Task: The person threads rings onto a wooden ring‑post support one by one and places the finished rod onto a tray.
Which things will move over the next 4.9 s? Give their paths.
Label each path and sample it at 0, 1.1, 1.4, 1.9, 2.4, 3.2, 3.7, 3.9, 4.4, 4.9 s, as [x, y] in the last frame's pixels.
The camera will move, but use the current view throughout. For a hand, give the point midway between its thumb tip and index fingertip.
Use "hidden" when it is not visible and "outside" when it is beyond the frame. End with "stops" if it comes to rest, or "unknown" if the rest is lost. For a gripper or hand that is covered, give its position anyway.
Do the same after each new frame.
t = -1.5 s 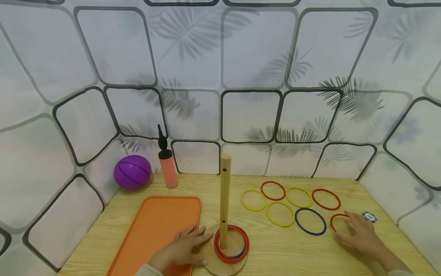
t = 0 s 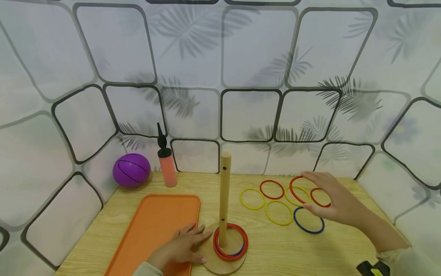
red plastic ring: [309, 191] [264, 156] [253, 151] [236, 162] [235, 180] [234, 214] [231, 231] [229, 238] stops
right hand: [301, 189] [256, 153] [246, 149] [230, 159] [228, 175] [227, 208] [224, 225] [222, 230] [221, 239] [233, 233]

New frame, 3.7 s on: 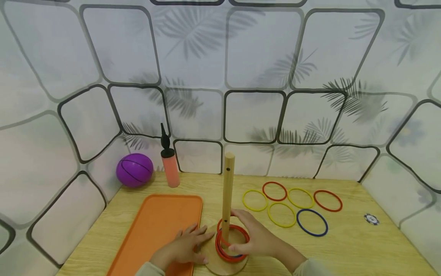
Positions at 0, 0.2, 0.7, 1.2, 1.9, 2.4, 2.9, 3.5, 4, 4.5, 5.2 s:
red plastic ring: [234, 232] [232, 240] [232, 243] stops
yellow plastic ring: [281, 215] [281, 215] [281, 215] [281, 215] [281, 215] [281, 215] [281, 215] [281, 214] [282, 217] [283, 210] [281, 185]
right hand: [227, 227] [225, 232] [224, 240] [235, 235] [270, 214] [280, 210] [277, 213] [275, 214] [276, 215] [276, 208] [277, 184]

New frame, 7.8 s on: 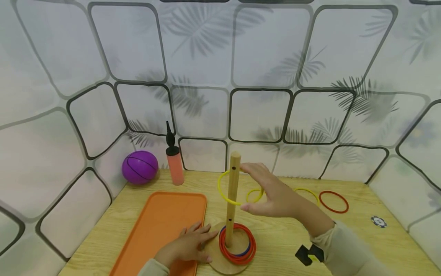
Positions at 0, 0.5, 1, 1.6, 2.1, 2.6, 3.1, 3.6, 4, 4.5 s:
yellow plastic ring: [240, 188] [242, 202] [241, 221] [239, 240] stops
right hand: [239, 186] [239, 199] [237, 218] [236, 235] [241, 236] [260, 216] [259, 201] [256, 196] stops

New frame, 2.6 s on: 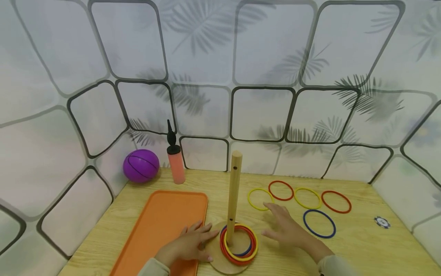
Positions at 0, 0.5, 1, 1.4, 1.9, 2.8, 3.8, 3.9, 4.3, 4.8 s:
yellow plastic ring: [260, 199] [260, 199] [260, 199] [259, 198] [259, 199] [263, 198] [279, 182] [280, 180] [283, 163] [268, 152]
right hand: [261, 216] [261, 201] [257, 195] [258, 197] [257, 198] [259, 196] [277, 182] [278, 179] [280, 162] [267, 150]

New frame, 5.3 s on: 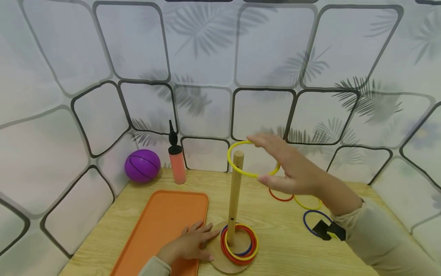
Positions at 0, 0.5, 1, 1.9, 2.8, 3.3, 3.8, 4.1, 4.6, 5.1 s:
yellow plastic ring: [254, 159] [253, 176] [248, 197] [240, 235] [242, 243] stops
right hand: [254, 157] [253, 174] [246, 194] [237, 229] [244, 237] [263, 230] [295, 217] [309, 217] [315, 219] [316, 221]

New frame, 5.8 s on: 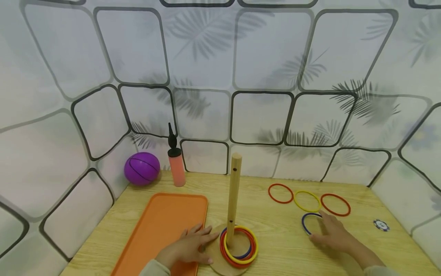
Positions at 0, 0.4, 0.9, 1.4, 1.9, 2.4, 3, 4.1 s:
blue plastic ring: [318, 226] [317, 219] [312, 201] [307, 182] [293, 164] [273, 150] [251, 151] [246, 183]
right hand: [314, 223] [314, 215] [309, 199] [303, 181] [290, 164] [272, 151] [251, 151] [246, 180]

